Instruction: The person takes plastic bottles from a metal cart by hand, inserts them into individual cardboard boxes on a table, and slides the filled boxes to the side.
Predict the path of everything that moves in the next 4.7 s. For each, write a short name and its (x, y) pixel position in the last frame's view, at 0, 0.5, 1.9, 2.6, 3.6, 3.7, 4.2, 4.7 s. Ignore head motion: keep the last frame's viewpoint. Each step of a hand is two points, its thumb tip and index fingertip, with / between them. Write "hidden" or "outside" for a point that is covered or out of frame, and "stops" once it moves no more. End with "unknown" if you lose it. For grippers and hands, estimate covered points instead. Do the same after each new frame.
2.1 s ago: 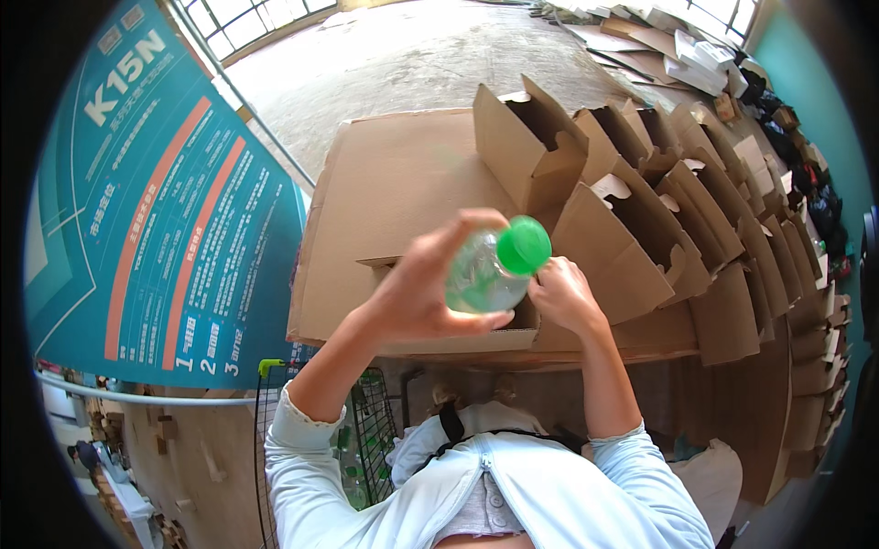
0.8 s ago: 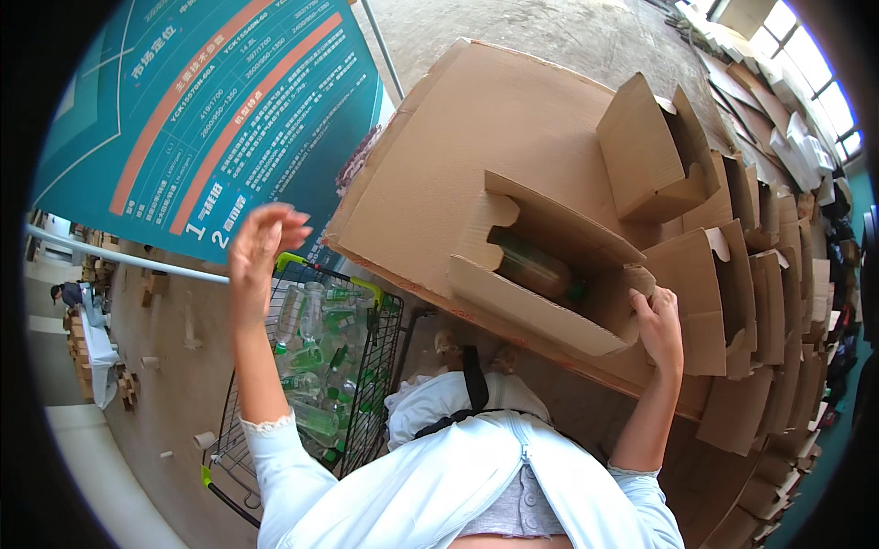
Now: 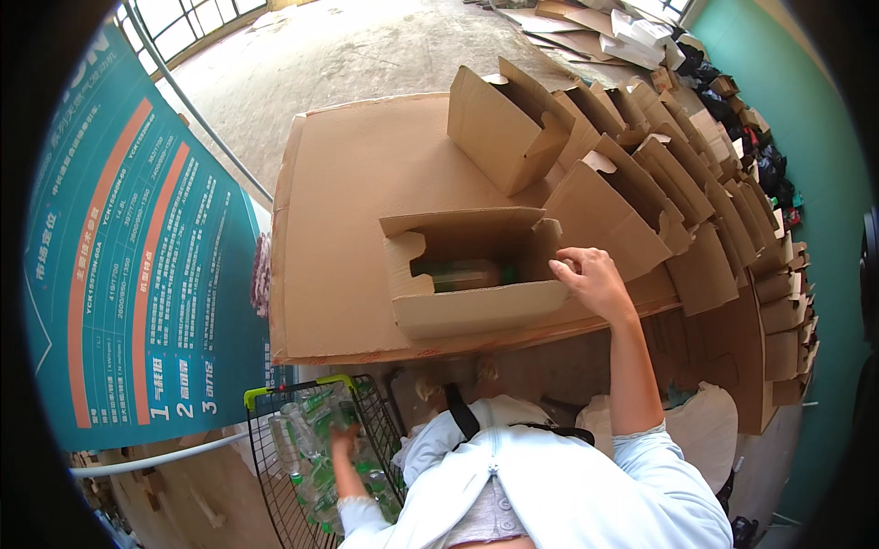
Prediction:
large cardboard box: (474, 274) (470, 273) (481, 271) (468, 275) (408, 271) (387, 265) (361, 242) (312, 150)
clear plastic bottle with green cap: (341, 416) (218, 385) (458, 275) (458, 275) hidden hidden hidden hidden
left hand: (356, 423)/(339, 423) (185, 414)/(182, 342) (495, 300)/(472, 298) (416, 298)/(350, 240) (419, 349)/(391, 277) (418, 342)/(373, 281) (411, 292)/(369, 261) (335, 171)/(305, 157)
right hand: (553, 261)/(562, 264) (535, 267)/(555, 277) (542, 275)/(549, 275) (522, 232)/(541, 177) (491, 260)/(449, 220) (452, 232)/(404, 207) (398, 191)/(352, 183) (460, 300)/(446, 258)

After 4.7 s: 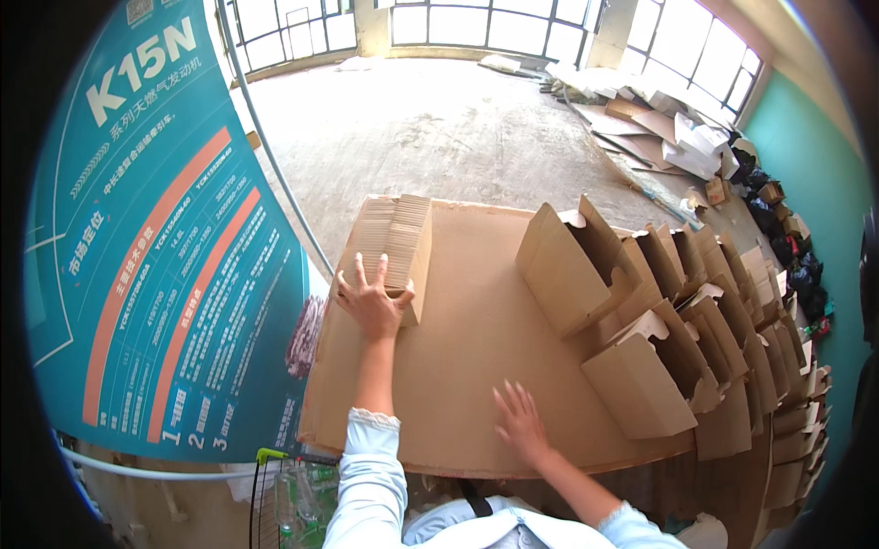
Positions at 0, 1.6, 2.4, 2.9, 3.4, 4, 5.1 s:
large cardboard box: (394, 258) (386, 219) stops
large cardboard box: (574, 266) (488, 341) (505, 434) (514, 434) (522, 441) (504, 447) (521, 421)
clear plastic bottle with green cap: hidden hidden outside outside (524, 462) (517, 430) (513, 430)
left hand: (412, 283)/(384, 258) outside outside outside (524, 488)/(497, 399) (481, 444)/(496, 422) (324, 536)/(308, 519)
right hand: (500, 427)/(497, 390) (528, 373)/(528, 370) (553, 427)/(597, 395) (539, 460)/(562, 443) (554, 491)/(582, 453) (569, 486)/(576, 464) (588, 467)/(591, 435)

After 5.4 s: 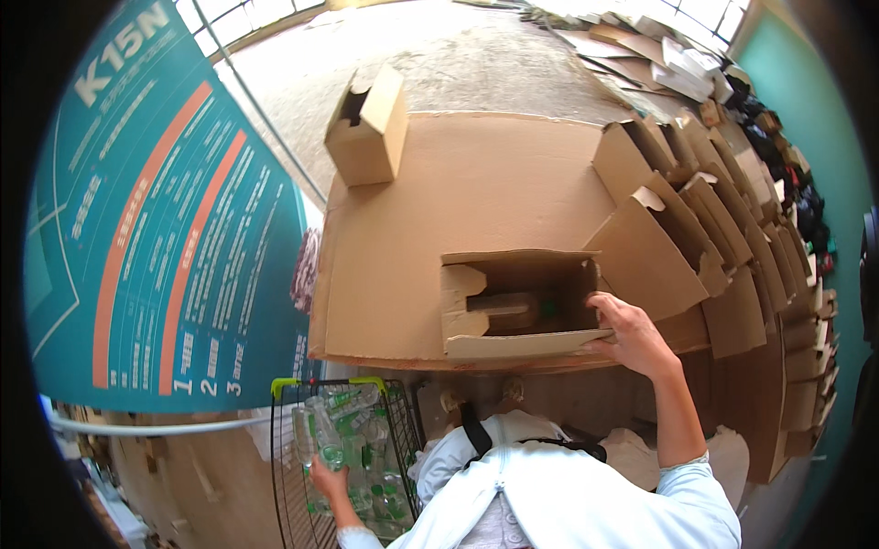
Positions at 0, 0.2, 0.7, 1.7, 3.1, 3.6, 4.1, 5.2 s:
large cardboard box: (522, 307) (523, 308) (551, 307) (534, 310) (521, 307) (386, 252) (331, 220) (330, 212)
large cardboard box: (654, 250) (654, 250) (654, 250) (654, 250) (654, 250) (654, 250) (654, 250) (622, 251)
clear plastic bottle with green cap: (324, 432) (281, 435) (536, 277) (519, 337) hidden hidden hidden hidden
left hand: (344, 466)/(317, 453) (302, 433)/(273, 428) (544, 317)/(527, 256) (480, 366)/(470, 340) (475, 362)/(492, 283) (420, 320)/(380, 268) (356, 251)/(319, 221) (296, 341)/(280, 327)
right hand: (588, 347)/(592, 306) (585, 348)/(589, 307) (575, 349)/(586, 308) (562, 363)/(561, 340) (543, 351)/(558, 319) (426, 256)/(425, 217) (374, 257)/(364, 215) (632, 294)/(641, 287)

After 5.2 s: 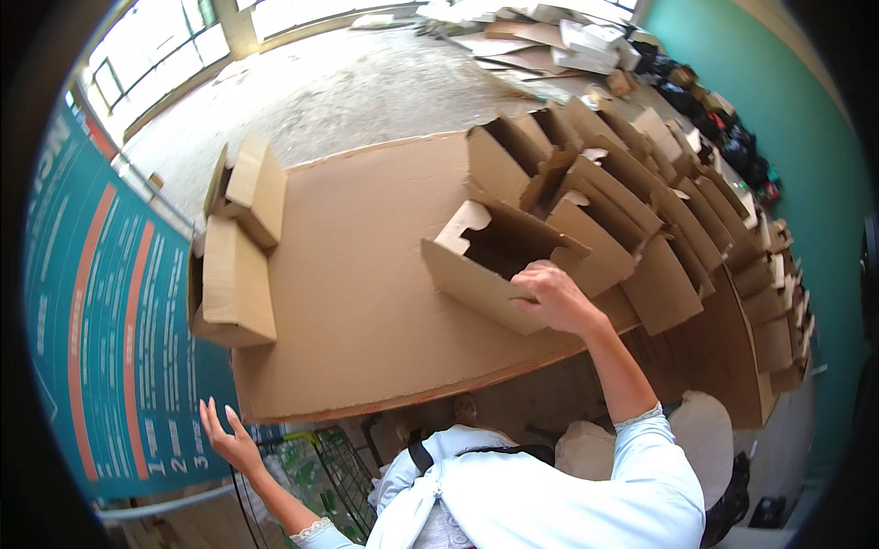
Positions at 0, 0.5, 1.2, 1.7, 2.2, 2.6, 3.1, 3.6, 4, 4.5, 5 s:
large cardboard box: (497, 264) (358, 379) (364, 374) (358, 383) (340, 383) (337, 371) (359, 355) (359, 349) (356, 353) (363, 356) (343, 359)
clear plastic bottle with green cap: hidden (317, 541) (317, 541) (185, 497) (367, 379) (378, 354) (383, 358) (383, 358) (383, 358) (383, 358) hidden
clear plastic bottle with green cap: hidden hidden hidden hidden hidden hidden hidden (328, 503) (285, 496) (318, 322) (359, 370)
left hand: (225, 410)/(211, 400) (332, 529)/(313, 529) (307, 534)/(315, 537) (213, 530)/(179, 454) (354, 408)/(356, 368) (352, 359)/(356, 353) (288, 502)/(280, 500) (344, 510)/(328, 513) (309, 504)/(291, 505) (338, 371)/(312, 311) (358, 391)/(374, 371)
right hand: (515, 306)/(524, 297) (408, 407)/(408, 400) (423, 404)/(410, 388) (418, 413)/(419, 402) (414, 418)/(421, 412) (405, 412)/(413, 405) (411, 389)/(414, 384) (409, 390)/(414, 383) (403, 393)/(415, 384) (403, 392)/(412, 384) (397, 403)/(408, 395)

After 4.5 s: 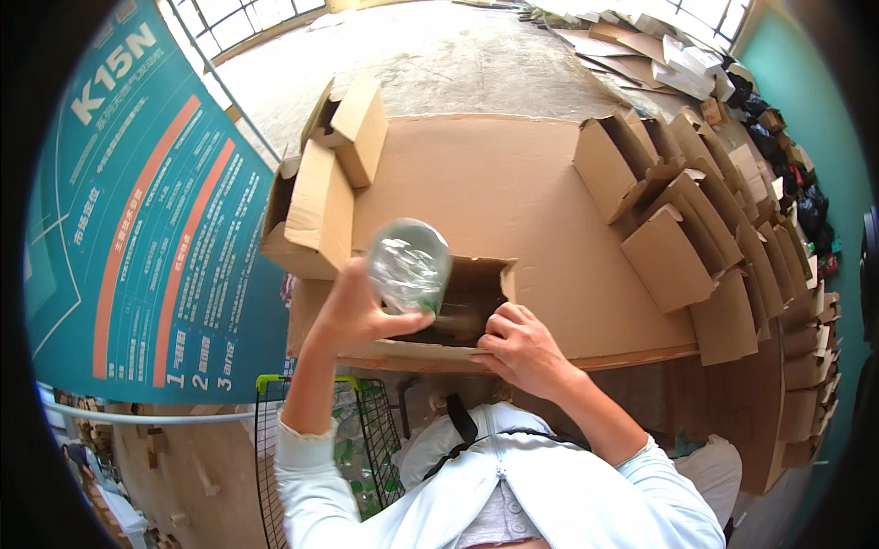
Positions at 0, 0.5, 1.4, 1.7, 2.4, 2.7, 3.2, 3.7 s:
large cardboard box: (442, 313) (427, 310) (429, 313) (418, 311) (427, 291) (418, 262) (410, 163) (400, 126)
clear plastic bottle with green cap: (408, 268) (422, 329) (427, 305) hidden hidden hidden hidden hidden
left hand: (422, 320)/(407, 254) (418, 350)/(438, 333) (393, 328)/(340, 269) (396, 325)/(370, 246) (403, 364)/(407, 291) (436, 335)/(420, 285) (431, 194)/(409, 168) (409, 145)/(388, 124)
right hand: (476, 358)/(487, 351) (467, 367)/(481, 362) (494, 328)/(522, 275) (474, 329)/(474, 269) (508, 303)/(469, 268) (477, 229)/(434, 205) (508, 305)/(495, 266) (608, 306)/(618, 263)

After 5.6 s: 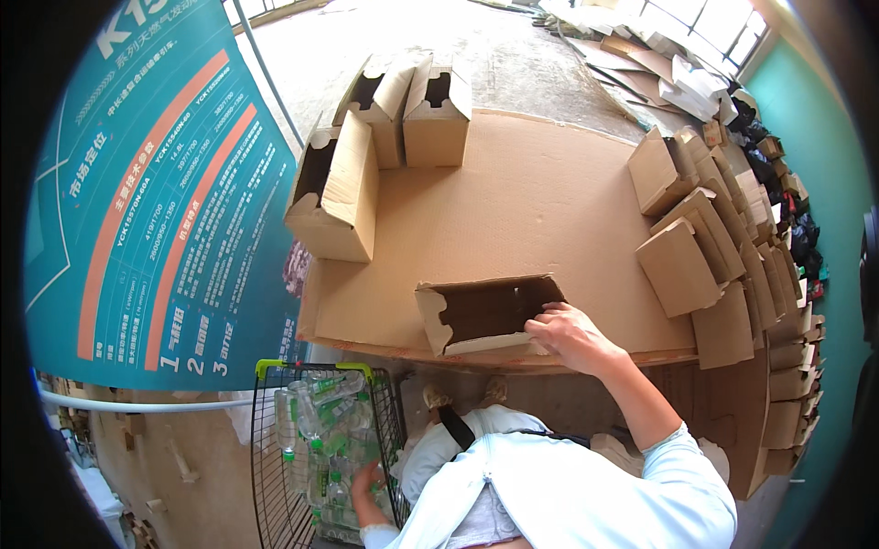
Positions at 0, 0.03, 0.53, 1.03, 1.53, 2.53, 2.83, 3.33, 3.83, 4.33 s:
small cardboard box: (492, 317) (492, 318) (487, 315) (481, 314) (487, 303) (486, 312) (485, 311) (417, 302) (320, 275) (322, 275)
clear plastic bottle with green cap: hidden hidden (304, 389) (482, 298) (493, 306) hidden hidden hidden hidden hidden
left hand: (372, 467)/(376, 473) (369, 472)/(375, 477) (361, 421)/(310, 314) (471, 334)/(469, 287) (472, 313)/(479, 279) (447, 317)/(431, 270) (454, 343)/(455, 279) (371, 330)/(384, 270) (290, 307)/(293, 256) (291, 318)/(272, 273)
right hand: (545, 342)/(538, 336) (545, 342)/(537, 336) (537, 338)/(527, 335) (522, 339)/(524, 337) (526, 333)/(523, 315) (519, 310)/(517, 274) (524, 331)/(532, 269) (462, 343)/(470, 284) (364, 318)/(384, 256) (555, 263)/(567, 231)

